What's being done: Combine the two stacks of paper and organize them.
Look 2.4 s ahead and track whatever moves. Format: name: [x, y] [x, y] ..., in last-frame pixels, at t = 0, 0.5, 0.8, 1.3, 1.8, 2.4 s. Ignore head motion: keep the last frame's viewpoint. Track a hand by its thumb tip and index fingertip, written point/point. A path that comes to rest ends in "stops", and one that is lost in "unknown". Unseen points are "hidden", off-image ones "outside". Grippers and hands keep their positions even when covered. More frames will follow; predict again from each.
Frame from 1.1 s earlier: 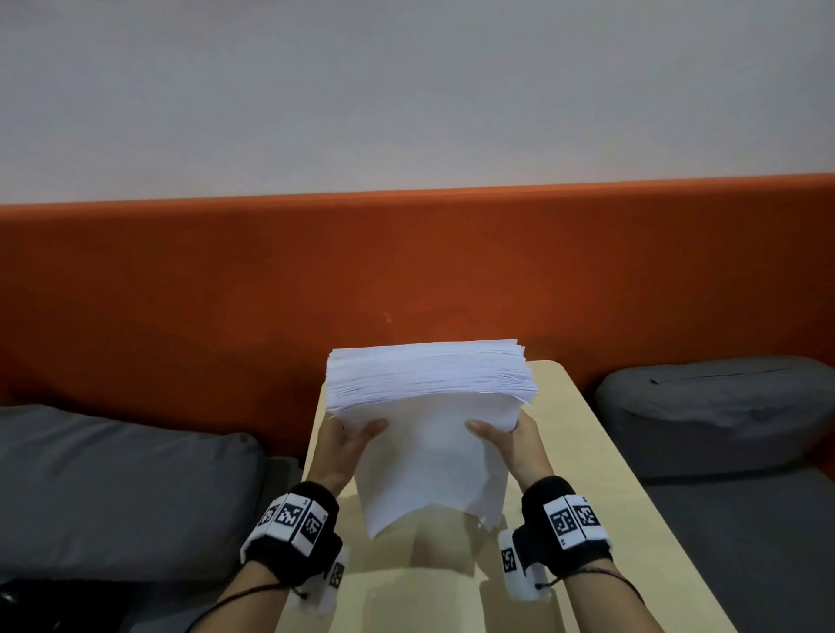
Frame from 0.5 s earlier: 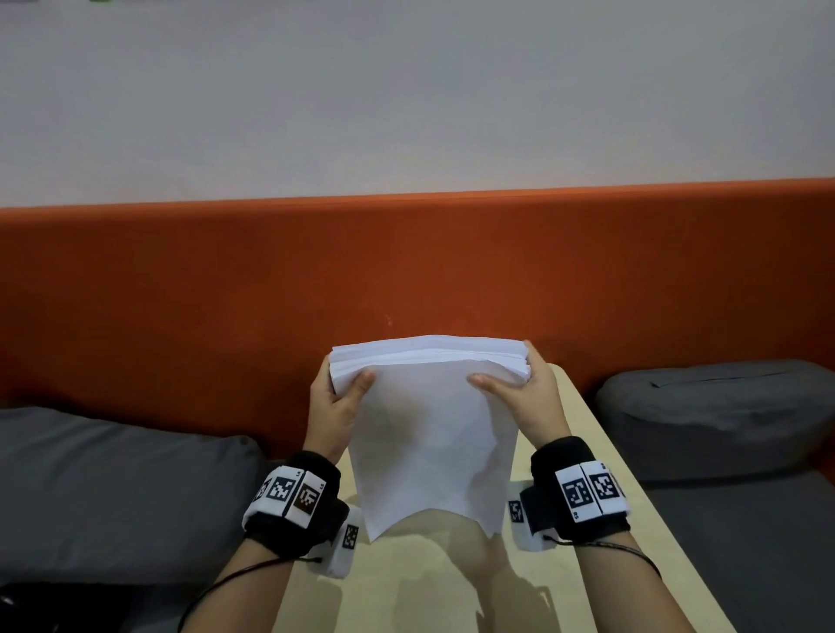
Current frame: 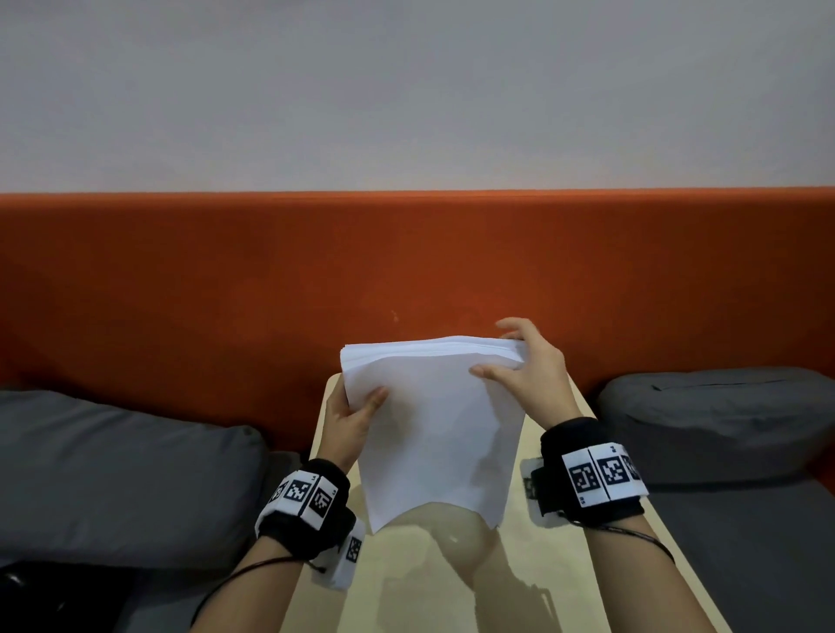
stack of white paper: [434, 426] [440, 421] [439, 408] [400, 429] stops
left hand: [383, 388]/[378, 371] [396, 461]/[385, 431] [388, 450]/[378, 428] [356, 456]/[338, 434] [360, 462]/[344, 434] [372, 513]/[346, 433]
right hand: [474, 367]/[496, 327] [471, 461]/[476, 444] [474, 444]/[480, 428] [438, 450]/[455, 434] [437, 467]/[463, 443] [439, 504]/[459, 438]

